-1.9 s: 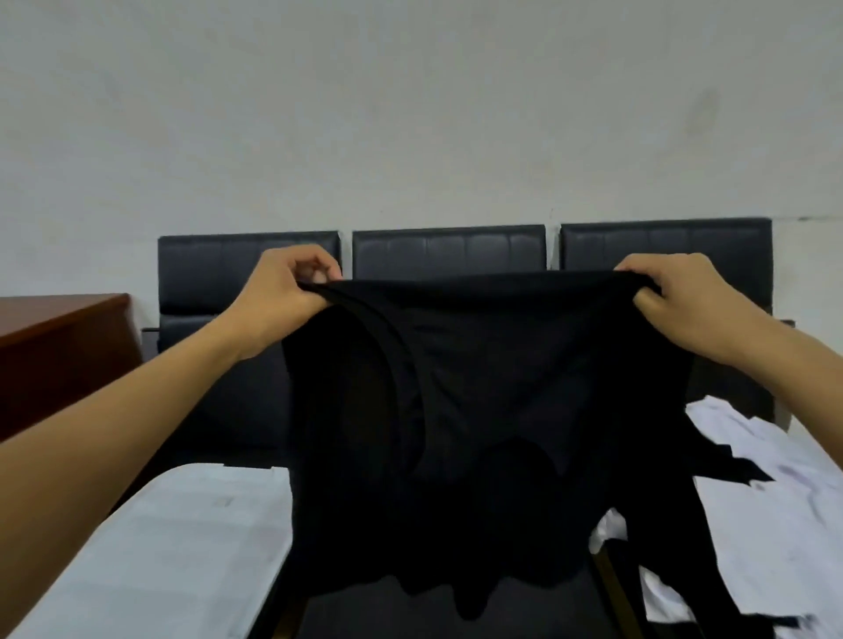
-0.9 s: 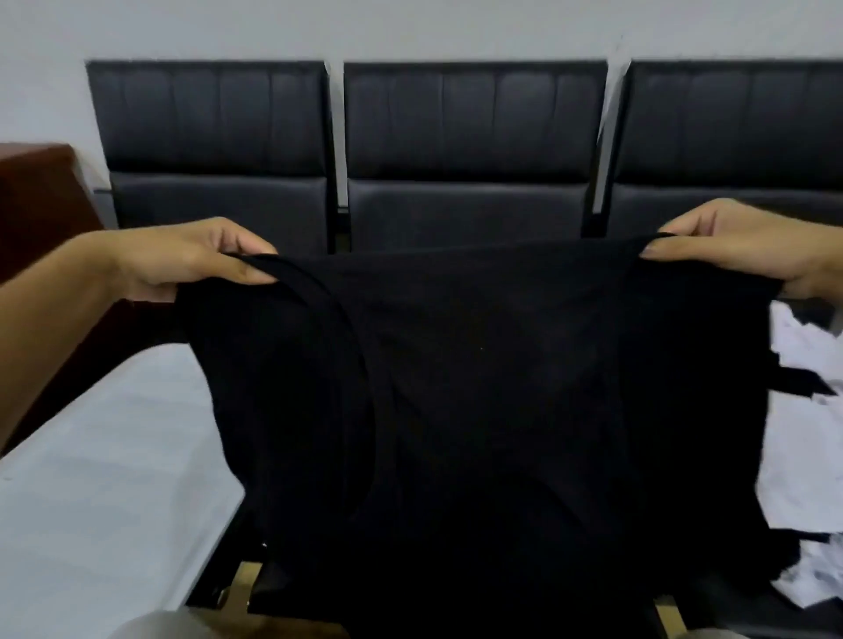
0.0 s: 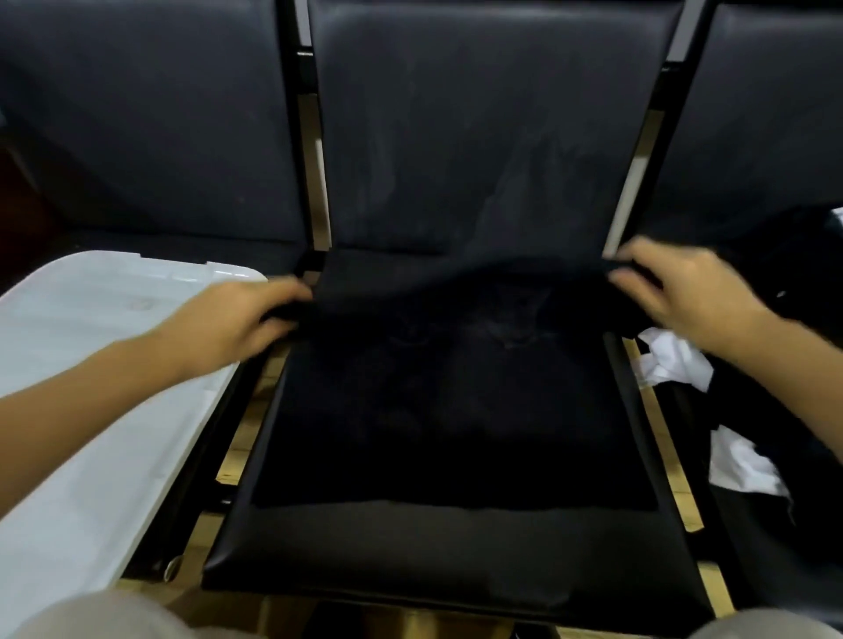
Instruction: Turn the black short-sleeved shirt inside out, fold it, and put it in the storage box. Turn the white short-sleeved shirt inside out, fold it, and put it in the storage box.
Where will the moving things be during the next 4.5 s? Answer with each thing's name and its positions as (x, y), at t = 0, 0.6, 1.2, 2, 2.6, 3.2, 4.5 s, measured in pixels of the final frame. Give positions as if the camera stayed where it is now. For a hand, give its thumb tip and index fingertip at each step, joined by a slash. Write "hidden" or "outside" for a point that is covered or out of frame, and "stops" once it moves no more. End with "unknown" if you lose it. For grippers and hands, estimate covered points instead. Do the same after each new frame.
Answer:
black shirt: (454, 389) (482, 424) (505, 447) (329, 421) outside outside hidden
left hand: (298, 326)/(311, 305) (309, 466)/(334, 444) (412, 326)/(436, 312) (248, 443)/(255, 378) unknown
right hand: (607, 278)/(613, 268) (331, 509)/(354, 418) (551, 377)/(565, 426) (398, 425)/(401, 413) outside outside outside

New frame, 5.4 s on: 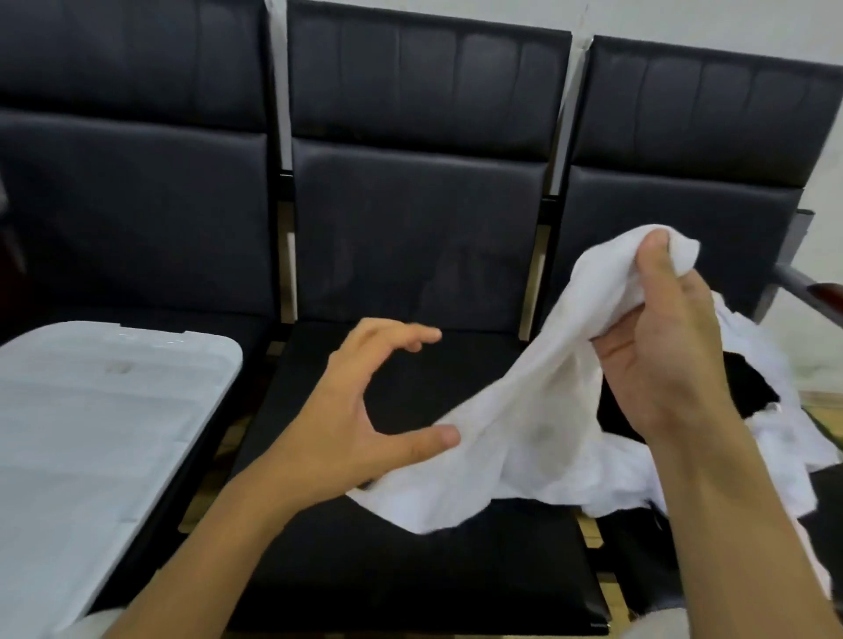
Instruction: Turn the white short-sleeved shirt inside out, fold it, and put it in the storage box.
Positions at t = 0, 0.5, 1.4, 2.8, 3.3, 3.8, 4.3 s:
white shirt: (540, 415) (463, 452) (361, 425) (359, 441) (381, 426) (446, 442) (523, 429)
left hand: (456, 442)/(436, 318) (427, 390)/(381, 307) (79, 317)/(110, 325) (391, 462)/(392, 445) (482, 456)/(495, 443) (509, 390)/(507, 366) (577, 357)/(573, 368)
right hand: (658, 232)/(600, 241) (394, 329)/(365, 343) (529, 424)/(551, 430) (468, 441)/(480, 423) (563, 378)/(559, 381) (592, 444)/(597, 445) (610, 427)/(614, 443)

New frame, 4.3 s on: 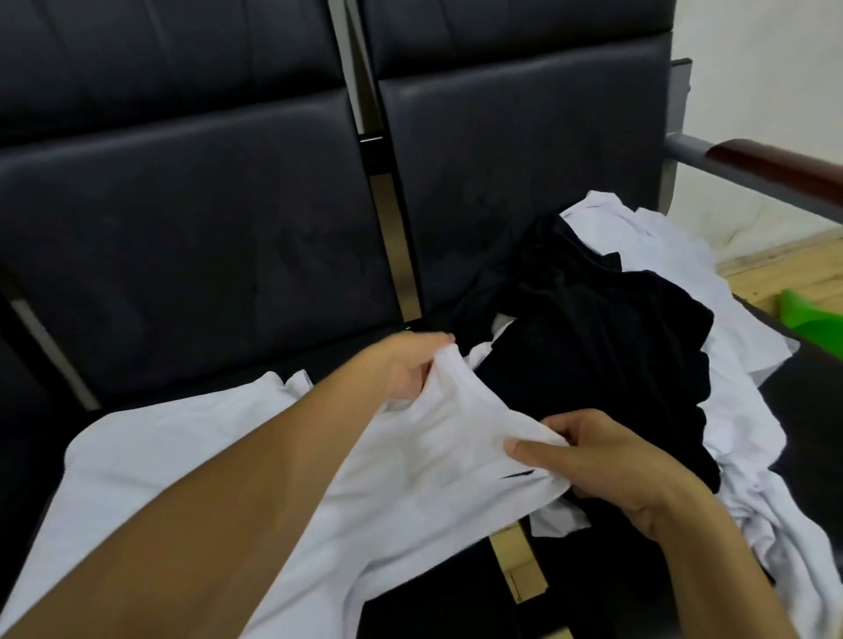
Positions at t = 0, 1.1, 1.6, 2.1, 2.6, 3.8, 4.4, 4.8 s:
white shirt: (375, 507) (236, 555) (43, 557) hidden hidden hidden outside outside
left hand: (459, 341)/(459, 356) (323, 416)/(344, 408) (100, 313)/(125, 312) unknown
right hand: (500, 453)/(515, 469) (308, 580)/(335, 529) (167, 588)/(209, 486) unknown

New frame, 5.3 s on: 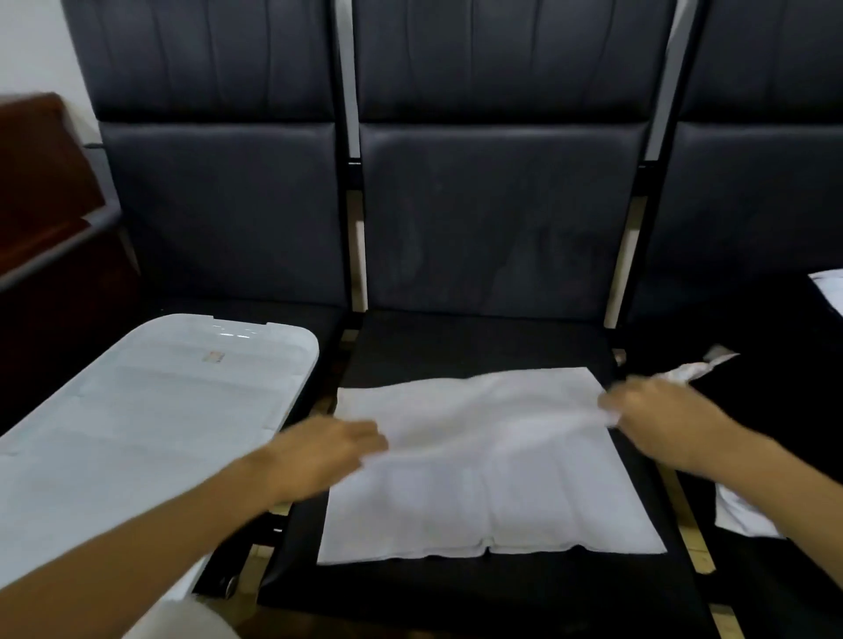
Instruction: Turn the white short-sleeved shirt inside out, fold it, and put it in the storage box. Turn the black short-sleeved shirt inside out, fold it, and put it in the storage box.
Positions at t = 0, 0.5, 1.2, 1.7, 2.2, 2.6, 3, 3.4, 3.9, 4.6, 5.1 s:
white shirt: (487, 468) (521, 478) (574, 468) (558, 485) outside outside outside outside hidden hidden hidden
black shirt: (784, 395) (784, 395) (784, 395) (784, 395) (784, 395) (784, 395) (784, 395) (784, 395) (784, 395) (798, 445) (737, 368)
left hand: (356, 465)/(381, 448) (384, 519)/(392, 525) (543, 351)/(553, 339) (554, 428)/(549, 414) outside outside outside outside (520, 444)/(517, 452) (640, 443)/(635, 451) (608, 448)/(604, 409)
right hand: (650, 429)/(621, 421) (381, 559)/(389, 500) (630, 473)/(661, 499) (570, 482)/(598, 442) (88, 580)/(122, 594) outside outside outside (548, 437)/(558, 438) (829, 429)/outside outside

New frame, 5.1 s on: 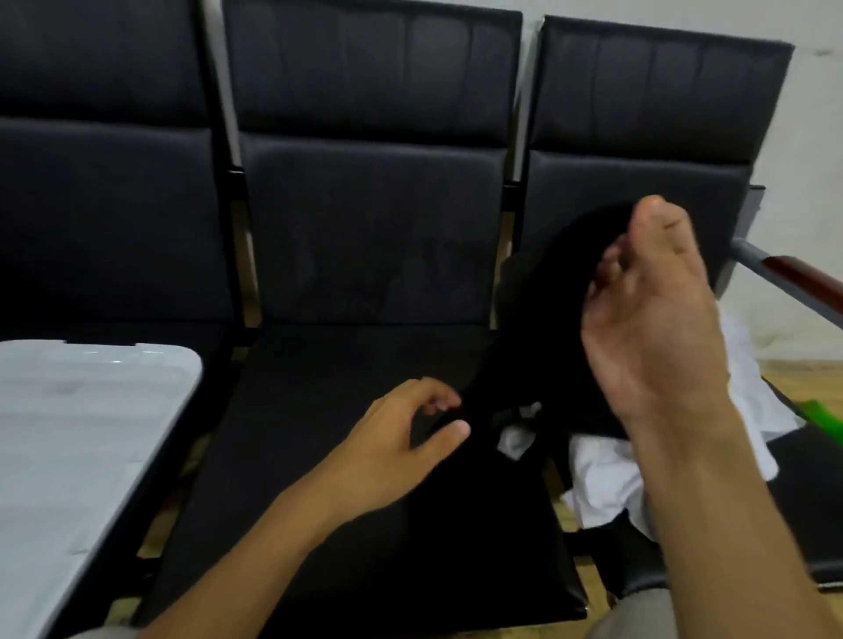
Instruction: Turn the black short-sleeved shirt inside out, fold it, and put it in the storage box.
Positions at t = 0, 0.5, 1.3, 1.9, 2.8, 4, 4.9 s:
black shirt: (547, 343) (385, 467) (340, 511) (312, 455) (358, 499) (344, 448) (331, 483)
left hand: (467, 425)/(465, 392) (269, 378)/(294, 373) (339, 418)/(328, 421) (129, 361)/(159, 351) (359, 443)/(382, 412) (127, 355)/(111, 390) (349, 426)/(340, 428)
right hand: (631, 208)/(644, 228) (384, 388)/(397, 342) (319, 465)/(308, 406) (462, 362)/(437, 349) (388, 396)/(349, 389) (546, 317)/(523, 346) (367, 396)/(340, 396)

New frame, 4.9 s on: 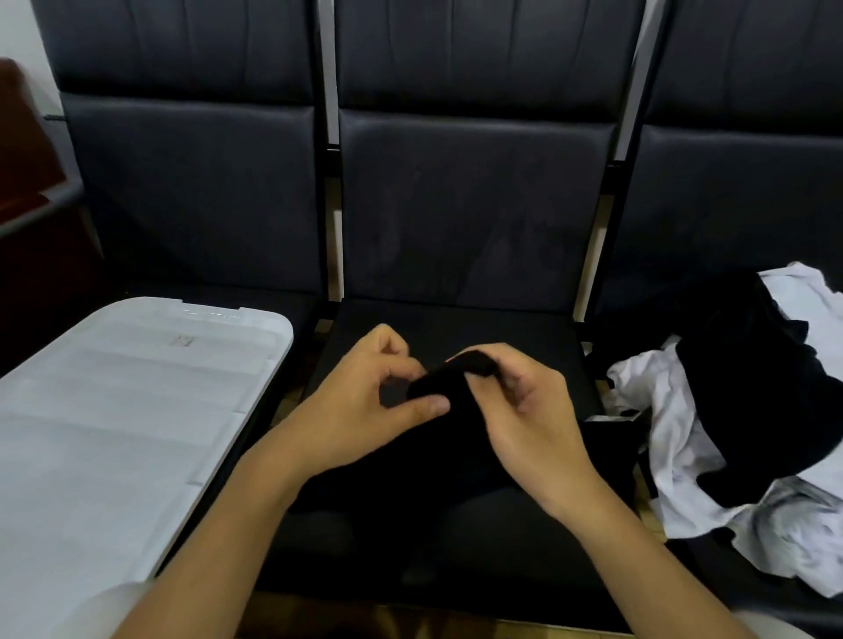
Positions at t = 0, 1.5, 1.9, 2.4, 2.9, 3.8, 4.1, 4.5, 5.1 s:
black shirt: (435, 455) (433, 372) (412, 440) (431, 408) (479, 423) (521, 427) (546, 412) (550, 399) (549, 405)
left hand: (447, 401)/(437, 402) (158, 320)/(197, 300) (297, 449)/(308, 447) (558, 487)/(553, 485) (550, 384)/(547, 361) (596, 419)/(600, 394) (607, 369)/(610, 364) (611, 332)/(607, 317) (530, 298)/(548, 289)
right hand: (466, 373)/(442, 371) (665, 239)/(653, 274) (574, 487)/(575, 501) (552, 398)/(569, 393) (590, 396)/(608, 394) (681, 448)/(675, 441) (679, 420)/(700, 456) (705, 398)/(734, 412) (713, 425)/(741, 428)

